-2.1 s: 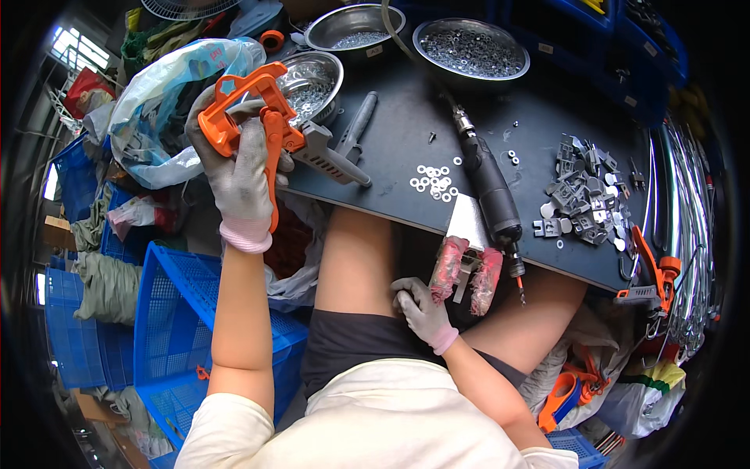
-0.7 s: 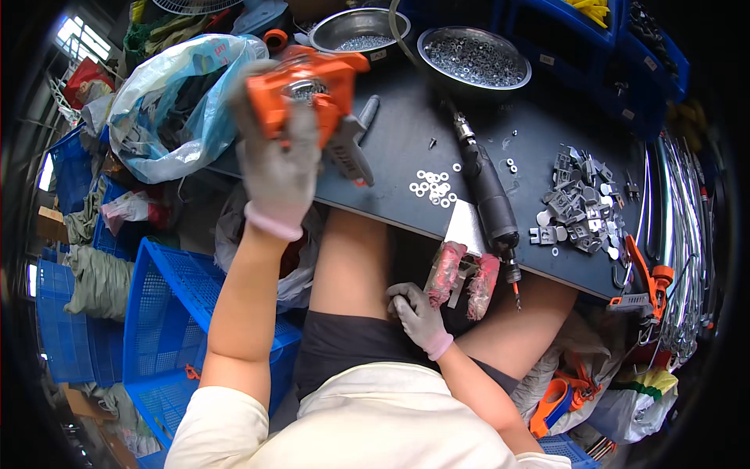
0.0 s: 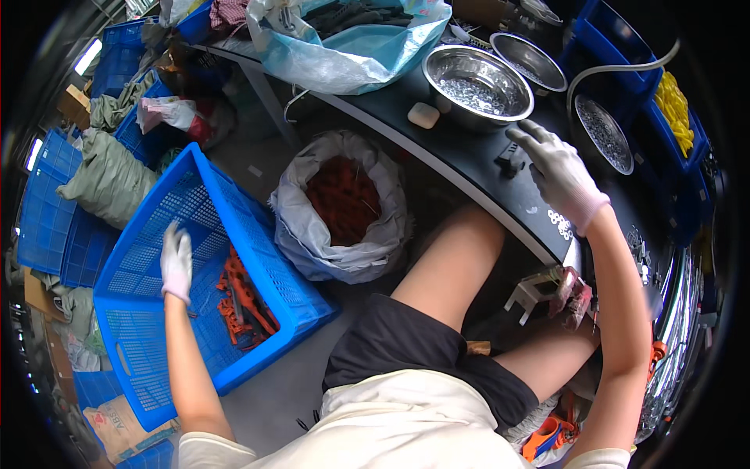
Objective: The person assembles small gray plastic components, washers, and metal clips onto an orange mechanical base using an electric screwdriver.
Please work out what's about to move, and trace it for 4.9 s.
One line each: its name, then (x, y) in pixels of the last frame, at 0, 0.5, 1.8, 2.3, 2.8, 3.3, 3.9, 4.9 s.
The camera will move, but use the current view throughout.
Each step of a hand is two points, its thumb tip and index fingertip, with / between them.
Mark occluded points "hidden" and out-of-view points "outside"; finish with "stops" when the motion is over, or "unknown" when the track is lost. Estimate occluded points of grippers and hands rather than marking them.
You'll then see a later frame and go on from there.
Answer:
gray plastic handle: (510, 158) (617, 230) (511, 325) (528, 330) (536, 339) (523, 330) (572, 171) (559, 176)
orange caulking gun frame: hidden hidden (372, 223) (377, 234) (427, 253) (453, 222) (531, 45) (550, 100)
left hand: (185, 238)/(179, 227) (323, 196)/(320, 192) (410, 274)/(406, 237) (434, 290)/(417, 250) (455, 296)/(460, 244) (481, 293)/(476, 252) (560, 93)/(537, 77) (555, 140)/(541, 123)
right hand: (542, 164)/(517, 133) (591, 243)/(606, 208) (479, 332)/(477, 296) (494, 330)/(479, 313) (518, 361)/(477, 316) (485, 329)/(488, 310) (494, 319)/(514, 302) (498, 287)/(502, 274)

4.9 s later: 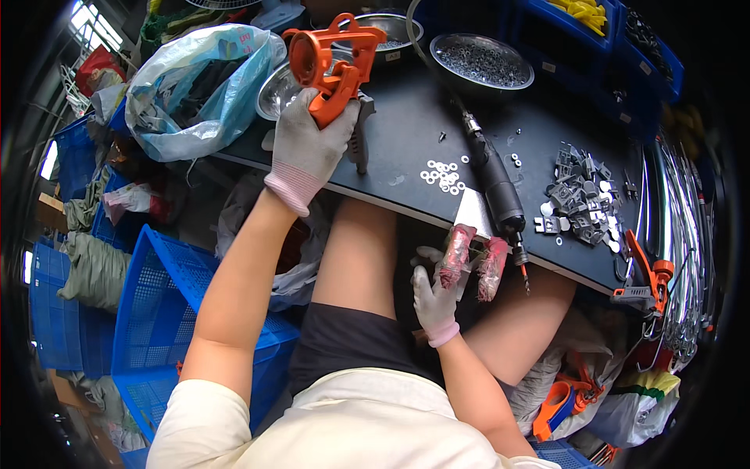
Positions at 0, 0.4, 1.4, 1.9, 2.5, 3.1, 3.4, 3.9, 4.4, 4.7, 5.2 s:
gray plastic handle: (359, 138) (333, 144) (331, 145) (321, 129) (336, 128) (136, 340) hidden hidden hidden hidden hidden
orange caulking gun frame: (336, 68) (312, 70) (317, 75) (302, 67) (322, 59) (138, 367) hidden hidden hidden hidden hidden
left hand: (360, 102)/(345, 94) (305, 88)/(303, 90) (293, 66)/(264, 39) (292, 71)/(270, 48) (323, 55)/(293, 29) (136, 376)/(139, 374) (136, 220)/(136, 200) unknown
right hand: (418, 269)/(420, 254) (419, 269)/(419, 255) (420, 265)/(422, 258) (417, 269)/(418, 255) (410, 264)/(409, 253) (381, 268)/(374, 265) (301, 271)/(295, 265) (308, 280)/(306, 273) (288, 276)/(293, 277) (287, 271)/(286, 268) (286, 271)/(283, 270)

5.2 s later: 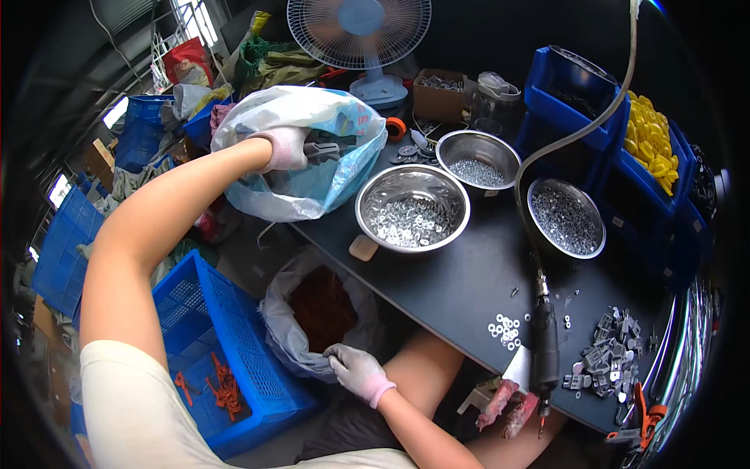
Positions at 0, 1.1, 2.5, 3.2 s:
bunch of gray plastic handles: (319, 150) (490, 268) (462, 276) (462, 276)
blue and white woven bag: (302, 152) (302, 152) (272, 181) (287, 163)
left hand: (287, 167)/(297, 141) (471, 291)/(480, 223) (241, 192)/(242, 187) (253, 150)/(253, 135)
right hand: (326, 361)/(322, 357) (375, 358)/(366, 351) (349, 363)/(339, 360) (352, 360)/(343, 355)

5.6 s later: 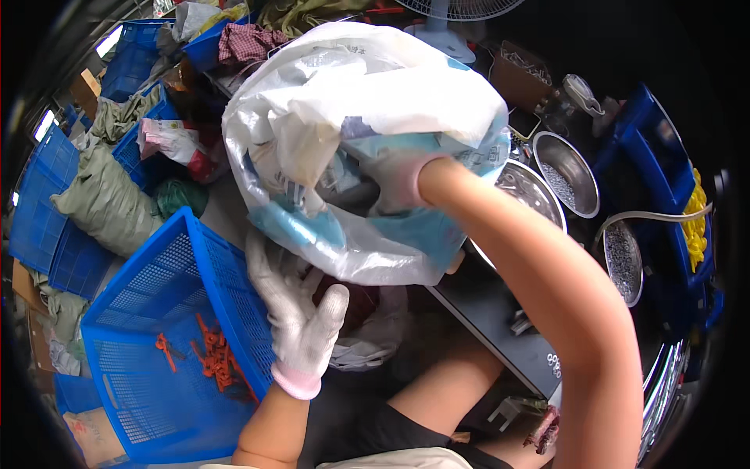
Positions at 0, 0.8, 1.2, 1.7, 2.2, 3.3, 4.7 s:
handful of gray plastic handles: (349, 176) (637, 196) (580, 250) (553, 291) stops
gray plastic handle: hidden hidden hidden (607, 280) (357, 275) (428, 330) (401, 419)
blue and white woven bag: (366, 152) (401, 130) stops
left hand: (346, 293)/(249, 227) (459, 379)/(470, 366) (551, 281)/(566, 249) (507, 386)/(546, 351) (295, 302)/(284, 289) (326, 276)/(315, 260) (368, 443)/(317, 392)
right hand: (366, 196)/(363, 166) (633, 262)/(643, 235) (577, 265)/(563, 266) (581, 318)/(584, 294) (339, 273)/(342, 261) (407, 335)/(407, 334) (377, 435)/(398, 404)

